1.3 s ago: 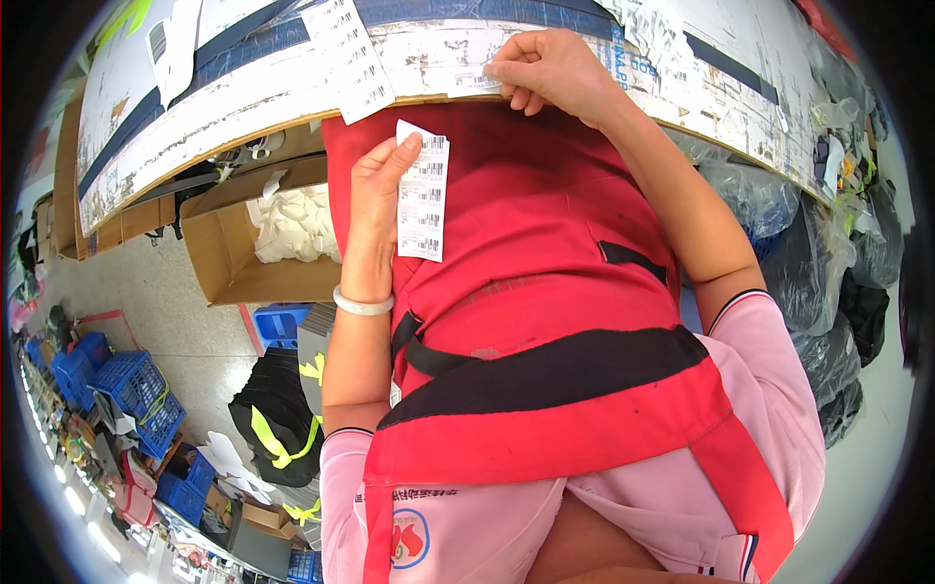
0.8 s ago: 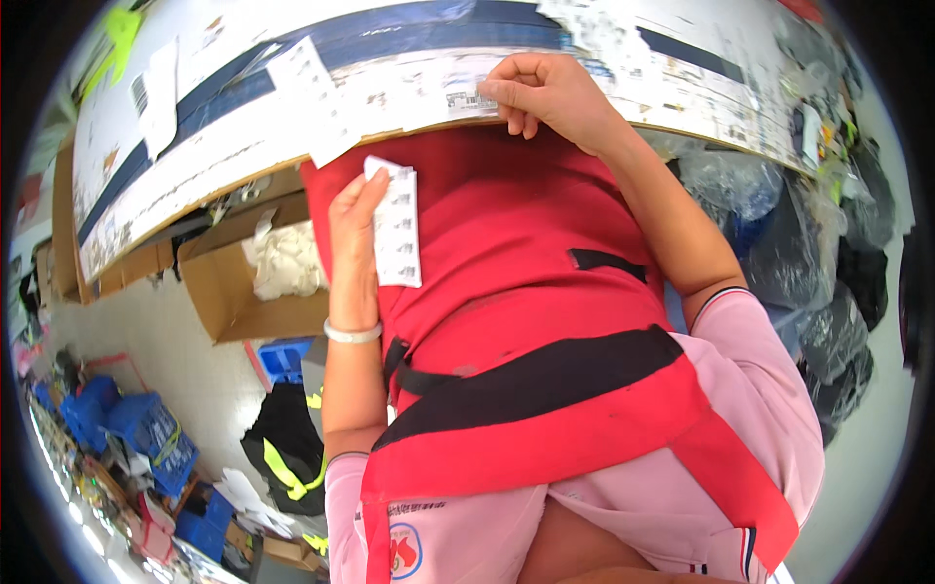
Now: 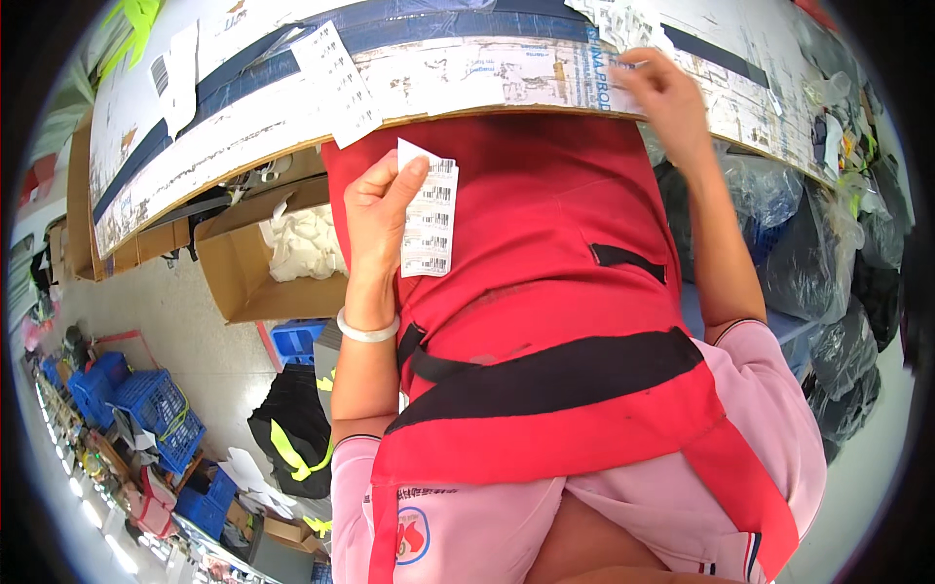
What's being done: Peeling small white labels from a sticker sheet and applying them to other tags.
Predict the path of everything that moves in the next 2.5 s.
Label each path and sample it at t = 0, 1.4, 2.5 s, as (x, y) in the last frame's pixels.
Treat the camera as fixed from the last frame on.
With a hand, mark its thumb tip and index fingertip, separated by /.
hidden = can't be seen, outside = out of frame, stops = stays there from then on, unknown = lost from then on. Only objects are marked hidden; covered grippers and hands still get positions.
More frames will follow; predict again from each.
small white barcode label: (437, 168) (458, 95) (453, 97)
left hand: (423, 163)/(431, 166) (396, 146)/(417, 156) (397, 145)/(415, 156)
right hand: (613, 80)/(618, 76) (478, 85)/(483, 90) (469, 85)/(479, 92)

